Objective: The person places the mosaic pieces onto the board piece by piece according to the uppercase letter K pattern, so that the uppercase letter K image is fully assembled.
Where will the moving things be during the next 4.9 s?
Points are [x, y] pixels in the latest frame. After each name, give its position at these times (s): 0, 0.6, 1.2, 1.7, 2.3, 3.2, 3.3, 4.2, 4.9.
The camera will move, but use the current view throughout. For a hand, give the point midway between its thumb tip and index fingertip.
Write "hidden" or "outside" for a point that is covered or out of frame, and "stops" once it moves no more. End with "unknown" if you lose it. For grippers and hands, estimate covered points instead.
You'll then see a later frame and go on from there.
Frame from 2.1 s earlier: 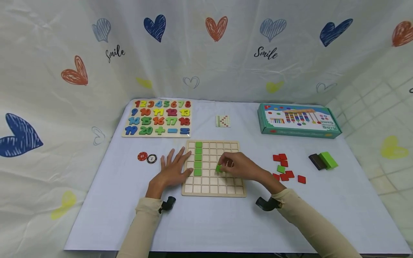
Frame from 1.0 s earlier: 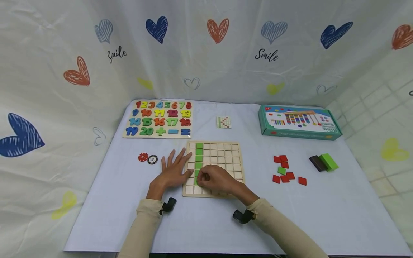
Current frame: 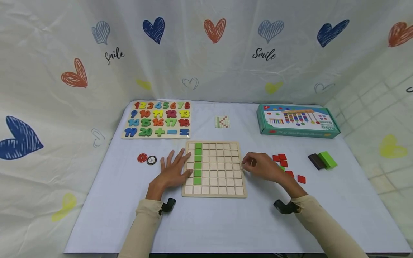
green square mosaic tile: [283, 168] [280, 168] [280, 168] [281, 168] [263, 159] [199, 182] [197, 185] [196, 189] [197, 190]
right hand: [249, 167] [285, 171] [286, 171] [286, 170] [270, 160] [207, 183] [204, 186] [203, 190] [235, 172]

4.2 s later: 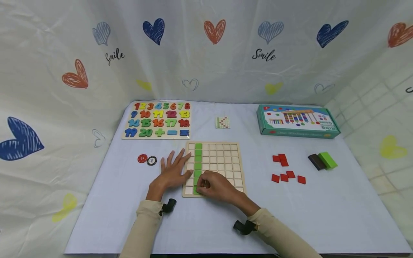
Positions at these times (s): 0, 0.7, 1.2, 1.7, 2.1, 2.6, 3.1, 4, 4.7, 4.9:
red square mosaic tile: [282, 157] [282, 157] [282, 157] [282, 157] [282, 157] [284, 156] [282, 152] [231, 144] [228, 146] [227, 147]
right hand: [203, 190] [235, 173] [282, 161] [289, 159] [288, 158] [290, 158] [288, 152] [238, 144] [233, 144] [233, 145]

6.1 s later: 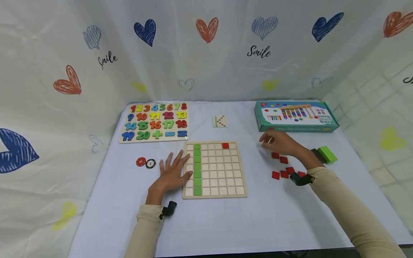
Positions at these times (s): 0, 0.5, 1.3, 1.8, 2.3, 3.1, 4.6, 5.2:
red square mosaic tile: [276, 156] [274, 155] [275, 153] [273, 152] [255, 144] [218, 151] stops
right hand: [267, 144] [277, 156] [279, 155] [279, 152] [261, 143] [225, 150] [238, 145] [279, 156]

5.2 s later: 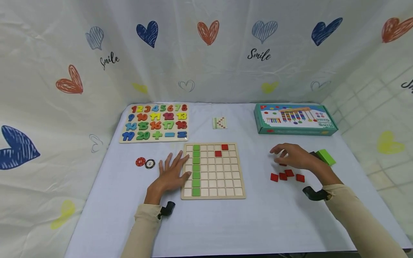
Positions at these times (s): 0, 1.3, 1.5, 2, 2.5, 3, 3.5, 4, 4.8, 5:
red square mosaic tile: [283, 163] [282, 161] [282, 161] [278, 156] [256, 154] [218, 157] [212, 160] stops
right hand: [278, 158] [287, 163] [287, 163] [284, 157] [261, 154] [224, 157] [217, 159] [216, 158] [220, 153] [233, 152]

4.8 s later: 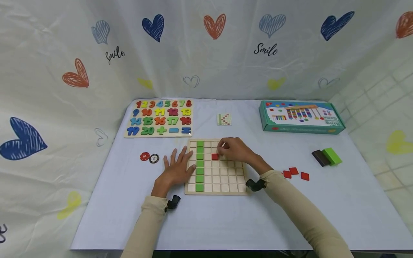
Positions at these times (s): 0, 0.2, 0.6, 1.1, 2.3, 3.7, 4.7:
red square mosaic tile: [305, 176] [305, 176] [305, 176] [305, 176] [303, 173] [213, 156] [207, 163]
right hand: [224, 150] [237, 149] [271, 151] [302, 172] [309, 174] [220, 158] [212, 162]

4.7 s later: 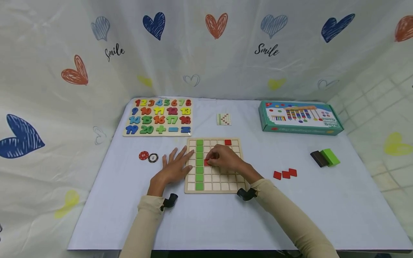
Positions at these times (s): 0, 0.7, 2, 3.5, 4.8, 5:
red square mosaic tile: [277, 175] [277, 175] [274, 171] [246, 160] [214, 170] [215, 170]
right hand: [212, 162] [222, 159] [281, 173] [254, 160] [222, 170] [226, 168]

